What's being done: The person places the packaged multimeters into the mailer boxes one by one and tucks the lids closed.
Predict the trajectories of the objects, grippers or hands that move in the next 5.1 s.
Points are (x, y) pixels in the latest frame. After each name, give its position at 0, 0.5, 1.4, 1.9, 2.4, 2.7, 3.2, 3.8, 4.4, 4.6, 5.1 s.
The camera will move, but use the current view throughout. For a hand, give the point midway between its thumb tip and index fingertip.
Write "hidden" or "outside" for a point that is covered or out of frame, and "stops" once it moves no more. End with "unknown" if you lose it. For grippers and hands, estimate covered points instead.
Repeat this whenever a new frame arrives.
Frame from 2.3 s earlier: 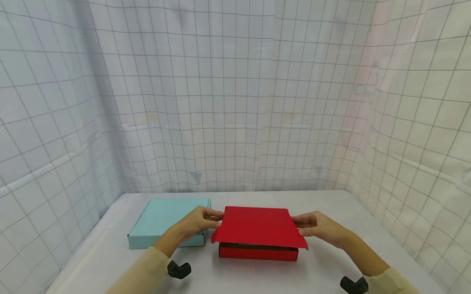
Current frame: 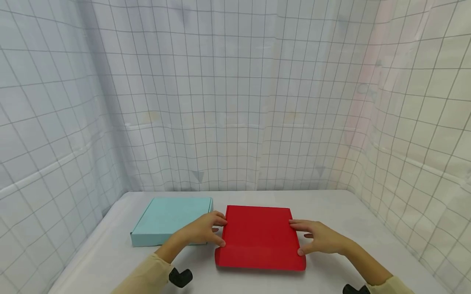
left hand: (219, 232) (219, 232) (211, 242) (212, 250) (215, 253) stops
right hand: (286, 237) (285, 238) (264, 239) stops

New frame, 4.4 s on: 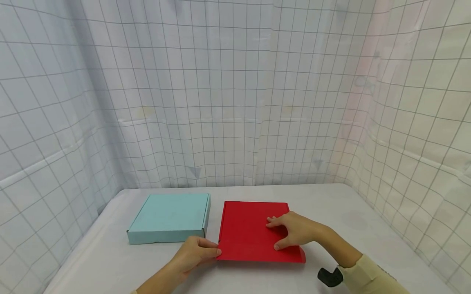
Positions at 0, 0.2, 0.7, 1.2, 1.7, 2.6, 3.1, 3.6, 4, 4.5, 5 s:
left hand: (213, 250) (212, 249) (212, 250) (212, 248) (221, 232) (224, 236) stops
right hand: (262, 237) (262, 237) (262, 237) (262, 237) (263, 236) (277, 232) (295, 242) (292, 256) (289, 257) (290, 254) (289, 253)

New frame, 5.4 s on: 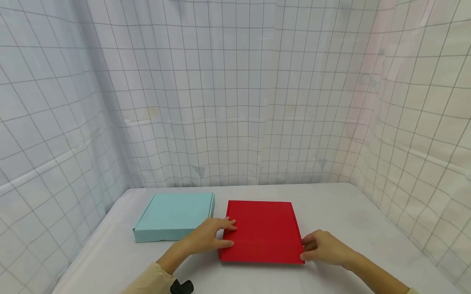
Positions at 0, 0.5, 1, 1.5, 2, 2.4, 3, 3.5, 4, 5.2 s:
left hand: (228, 235) (226, 236) (219, 239) (217, 239) (217, 239) (217, 241) (224, 238) stops
right hand: (293, 250) (286, 237) (278, 239) (277, 240) (277, 241) (278, 241) (278, 241) (278, 241) (278, 241) (278, 236)

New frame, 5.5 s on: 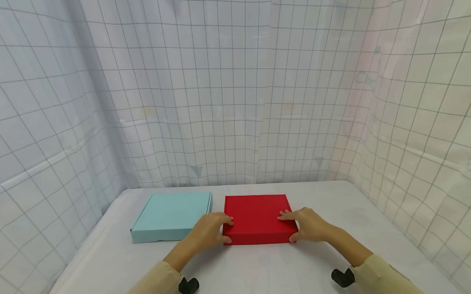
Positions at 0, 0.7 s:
left hand: (225, 232) (226, 221)
right hand: (275, 228) (272, 218)

